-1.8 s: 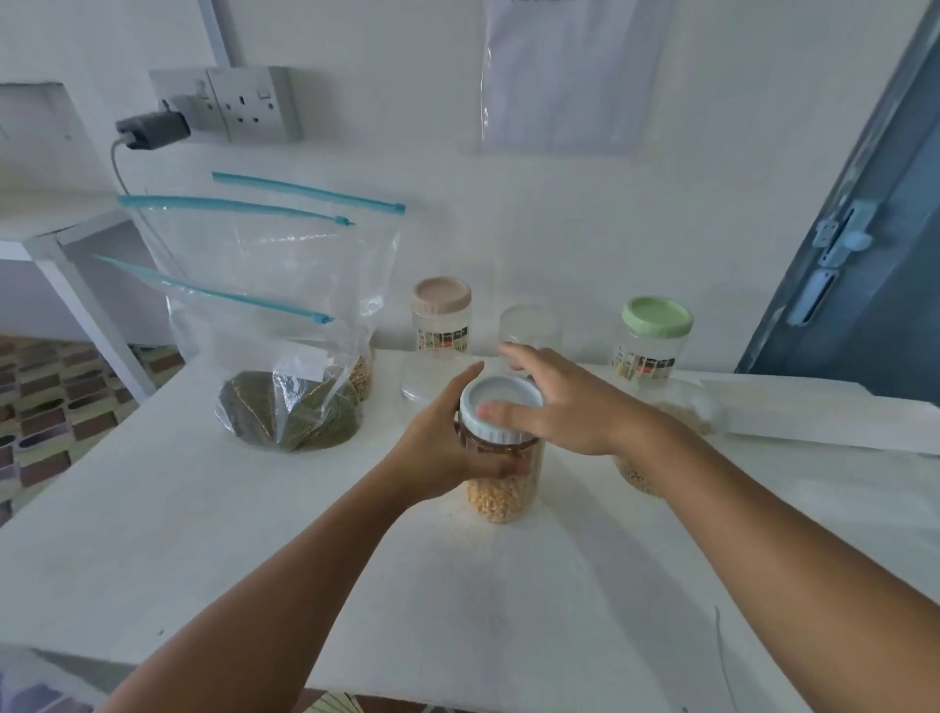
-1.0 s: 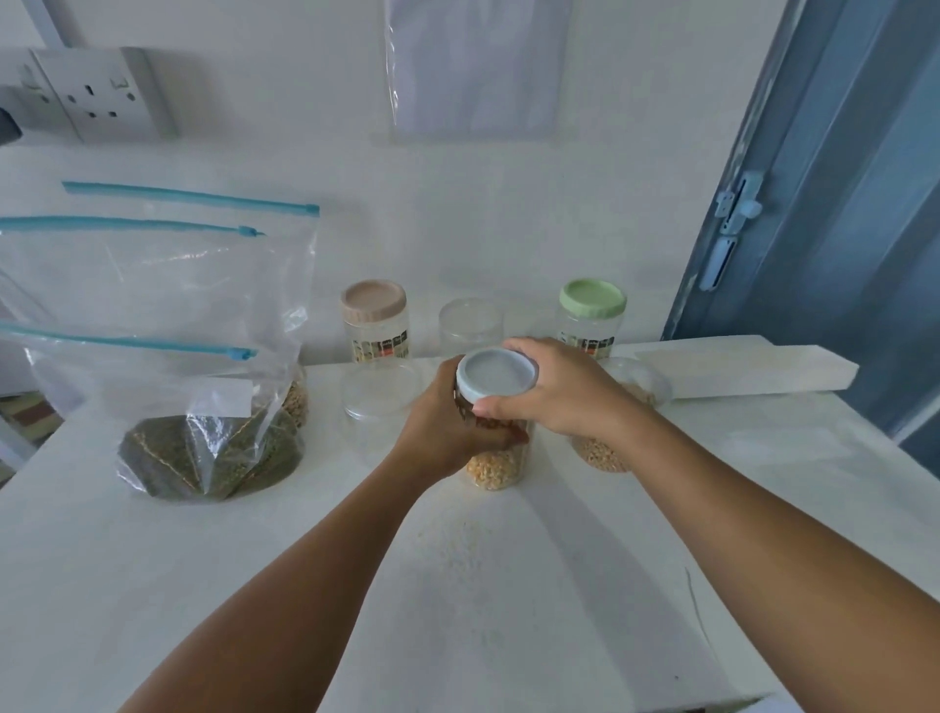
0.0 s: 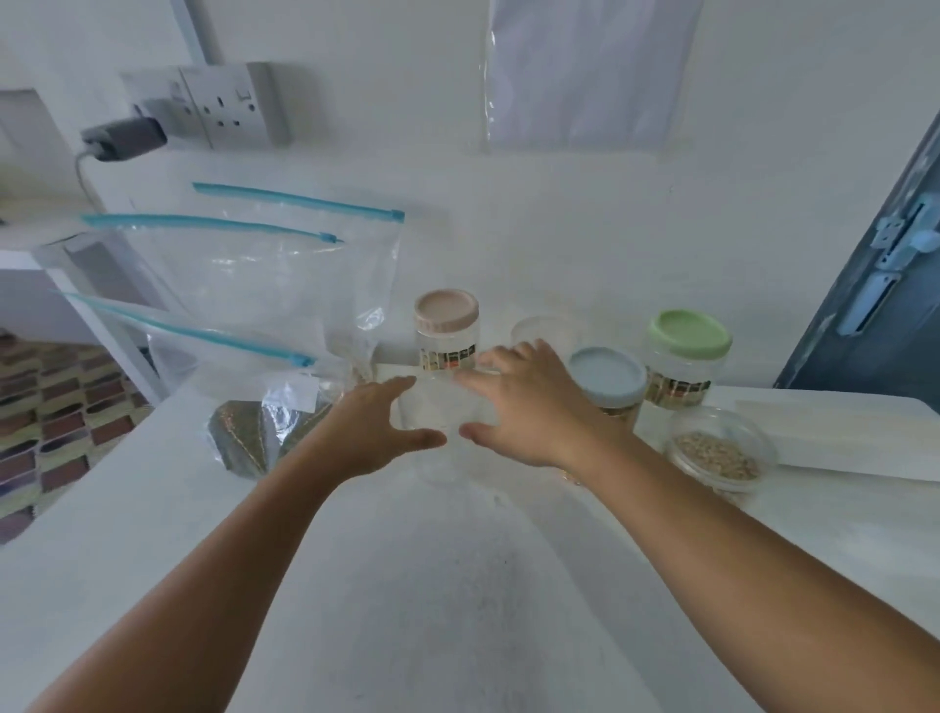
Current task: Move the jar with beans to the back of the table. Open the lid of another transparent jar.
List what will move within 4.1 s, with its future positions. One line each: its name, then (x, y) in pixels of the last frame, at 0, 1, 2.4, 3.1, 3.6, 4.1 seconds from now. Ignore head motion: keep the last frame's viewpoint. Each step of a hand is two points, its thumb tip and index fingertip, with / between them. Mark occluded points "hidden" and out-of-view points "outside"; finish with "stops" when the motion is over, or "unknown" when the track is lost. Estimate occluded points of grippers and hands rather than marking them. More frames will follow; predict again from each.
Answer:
clear labelled jar: (446, 347) (449, 354) (425, 471) (431, 477) (431, 478) (417, 463)
pink jar lid: (445, 309) (446, 310) (403, 421) (413, 420) (423, 421) (448, 380)
empty clear plastic tub: (439, 426) (493, 426) hidden hidden hidden hidden
left hand: (447, 436)/(412, 373) (473, 336)/(408, 296) (434, 496)/(415, 390) (454, 492)/(421, 389) (459, 497)/(415, 384) (443, 492)/(399, 388)
right hand: (456, 422)/(450, 364) (498, 419)/(494, 393) (363, 451)/(423, 396) (371, 446)/(412, 384) (372, 444)/(430, 374) (425, 440)/(439, 324)

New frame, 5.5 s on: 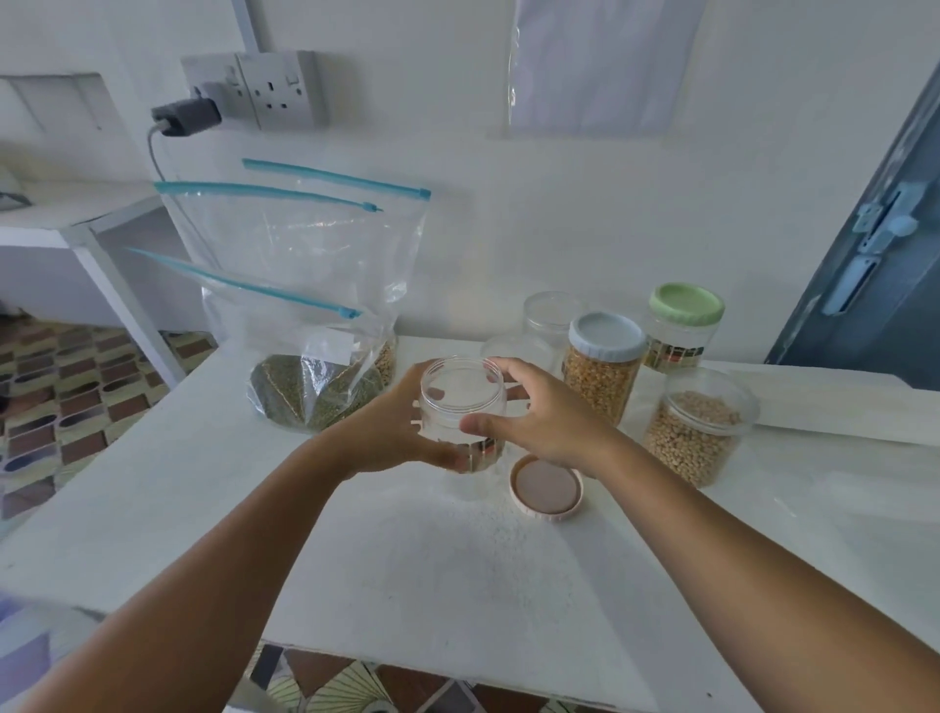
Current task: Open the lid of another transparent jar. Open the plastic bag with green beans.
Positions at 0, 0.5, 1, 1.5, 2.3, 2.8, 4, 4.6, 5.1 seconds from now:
zip bag of green beans: (305, 365) (305, 365) (286, 361) (284, 356) (287, 353) (298, 355) (298, 401) (293, 388) (297, 407)
left hand: (467, 465)/(454, 368) (329, 324)/(334, 286) (305, 288)/(307, 279) (269, 279)/(274, 269) (217, 284)/(200, 264) (280, 276)/(282, 293) (230, 244)/(234, 256) (169, 210)/(175, 239) (297, 291)/(284, 319)
right hand: (460, 419)/(484, 356) (372, 327)/(372, 293) (375, 296)/(372, 291) (330, 289)/(337, 272) (333, 292)/(337, 299) (287, 305)/(303, 313) (323, 254)/(288, 255) (385, 231)/(361, 233) (246, 227)/(230, 235)

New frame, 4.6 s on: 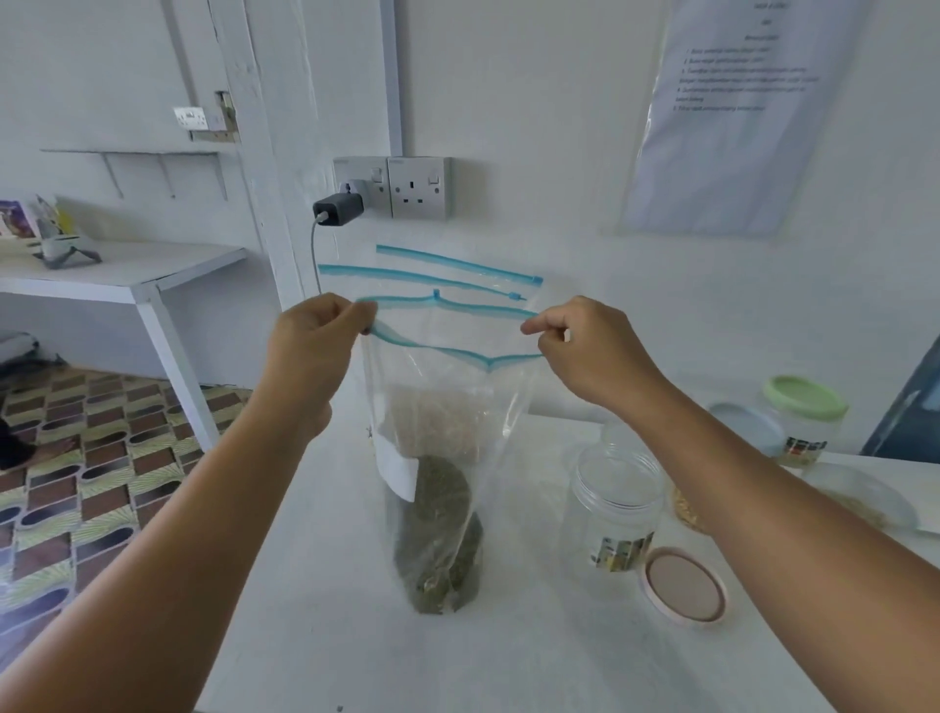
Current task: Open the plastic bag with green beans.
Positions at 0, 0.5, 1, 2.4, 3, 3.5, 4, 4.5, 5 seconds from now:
zip bag of green beans: (438, 470) (450, 492) (452, 494) (431, 472) (424, 466) (418, 455) stops
left hand: (365, 300)/(369, 326) (482, 381)/(468, 408) (371, 465)/(384, 461) (342, 455)/(347, 439) (321, 456)/(339, 441) (312, 429)/(314, 419) (335, 486)/(351, 468) (299, 435)/(304, 417) (295, 427)/(275, 413)
right hand: (555, 325)/(524, 323) (448, 321)/(425, 326) (512, 366)/(466, 373) (525, 362)/(480, 353) (532, 363)/(485, 352) (535, 369)/(492, 358) (524, 377)/(481, 381) (532, 380)/(489, 382) (538, 376)/(498, 368)

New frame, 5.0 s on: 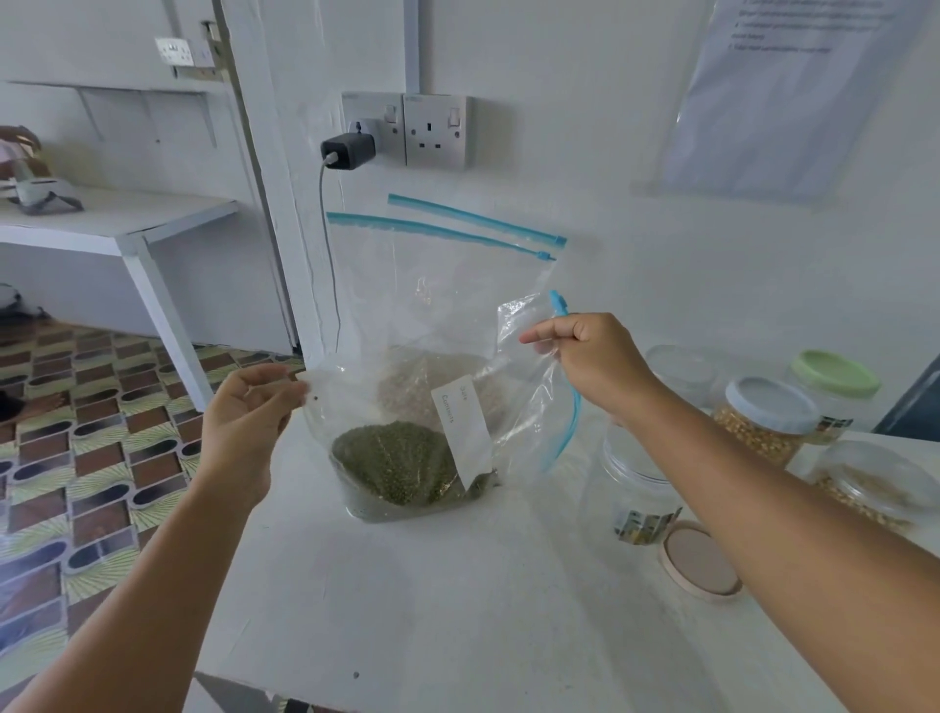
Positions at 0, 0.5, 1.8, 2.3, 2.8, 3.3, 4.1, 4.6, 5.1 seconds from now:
zip bag of green beans: (441, 426) (440, 427) (432, 435) (428, 402) (441, 375) (484, 347) (528, 323) (525, 334) (483, 353)
left hand: (304, 389)/(283, 374) (307, 394)/(311, 382) (345, 459)/(364, 435) (335, 429)/(342, 409) (337, 385)/(341, 366) (372, 352)/(374, 333) (400, 272)/(412, 251) (404, 274)/(416, 254) (366, 342)/(373, 321)
right hand: (566, 342)/(523, 333) (570, 349)/(519, 334) (536, 371)/(503, 379) (542, 322)/(502, 321) (559, 280)/(519, 277) (616, 286)/(574, 237) (699, 286)/(671, 248) (695, 295)/(664, 261) (612, 270)/(572, 246)

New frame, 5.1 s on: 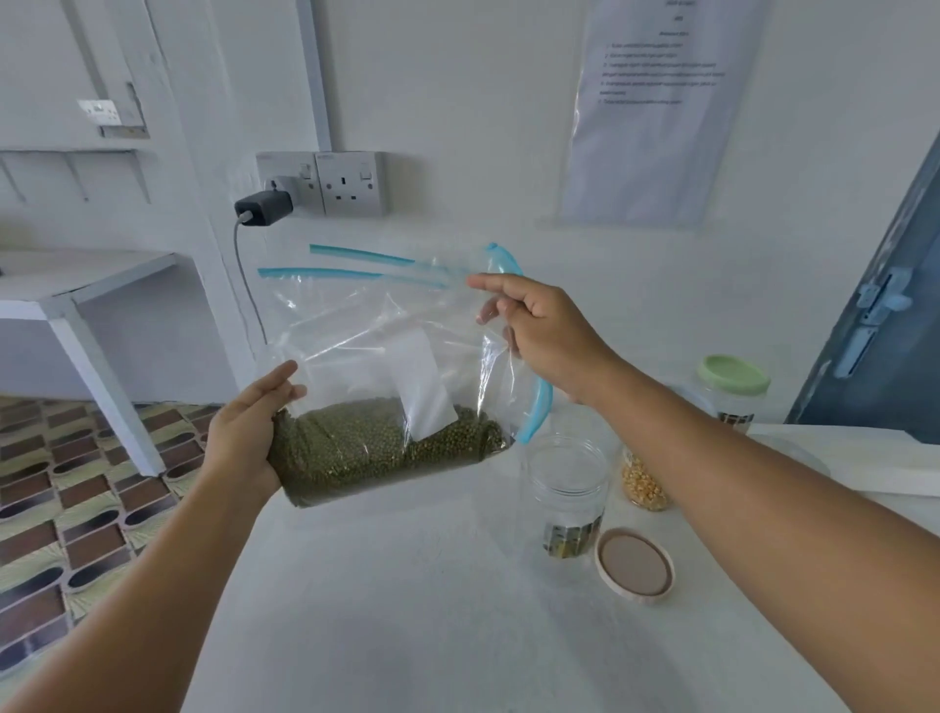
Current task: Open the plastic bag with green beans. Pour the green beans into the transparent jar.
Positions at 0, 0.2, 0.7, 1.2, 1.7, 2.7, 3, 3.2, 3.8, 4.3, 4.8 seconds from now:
zip bag of green beans: (404, 390) (396, 410) (395, 452) (397, 457) (377, 449) (394, 457) (393, 457) (395, 462) (390, 441) (381, 427) (404, 358)
left hand: (291, 390)/(296, 369) (294, 427)/(298, 405) (321, 458)/(344, 431) (380, 350)/(402, 356) (333, 334)/(345, 329) (330, 370)/(355, 360) (308, 494)/(321, 472) (332, 499)/(341, 493) (309, 499)/(320, 477) (297, 484)/(305, 463) (303, 367)/(293, 360)
right hand: (512, 303)/(473, 284) (485, 322)/(446, 306) (442, 358)/(404, 360) (440, 377)/(403, 386) (461, 436)/(422, 420) (433, 384)/(391, 397) (422, 386)/(396, 390) (418, 389)/(394, 390) (432, 362)/(407, 358) (440, 348)/(415, 341) (515, 314)/(498, 295)

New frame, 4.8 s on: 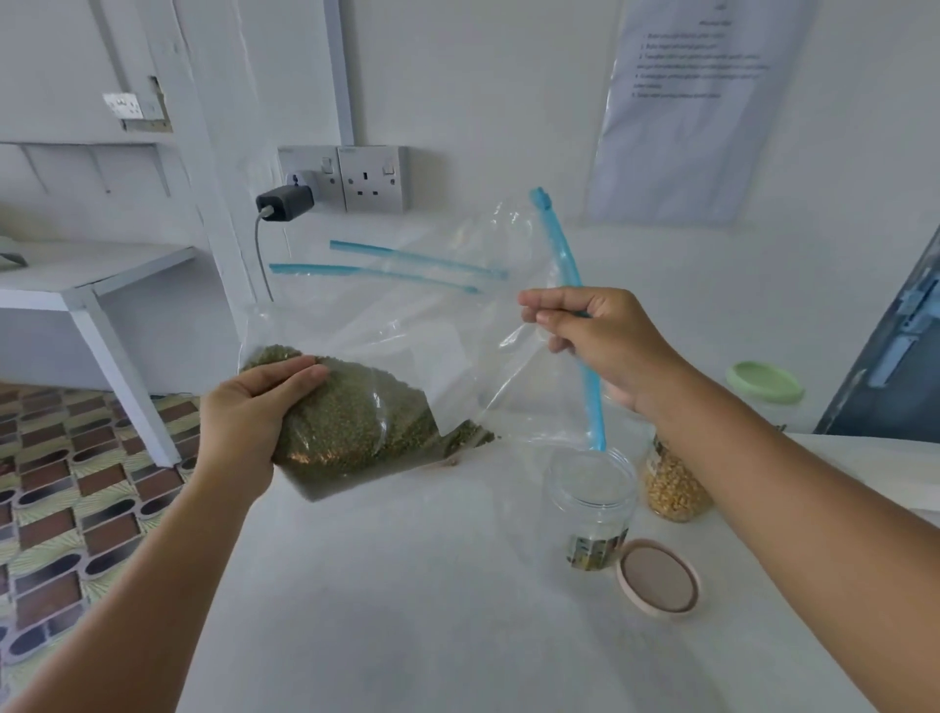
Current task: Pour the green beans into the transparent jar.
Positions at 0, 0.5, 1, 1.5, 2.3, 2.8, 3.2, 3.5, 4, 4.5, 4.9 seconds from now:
zip bag of green beans: (426, 360) (450, 348) (450, 339) (456, 339) (449, 323) (452, 330) (450, 334) (449, 329) stops
left hand: (322, 368)/(312, 361) (355, 316)/(340, 308) (348, 289)/(332, 279) (353, 280)/(337, 266) (342, 238)/(321, 230) (346, 244)/(328, 232) (344, 246)/(325, 233) (344, 235)/(324, 226) (352, 228)/(332, 218) (357, 226)/(338, 216) (358, 215)/(338, 204)
right hand: (541, 317)/(524, 297) (583, 328)/(572, 304) (587, 336)/(577, 310) (588, 334)/(583, 311) (582, 322)/(579, 299) (584, 331)/(579, 309) (582, 334)/(578, 311) stops

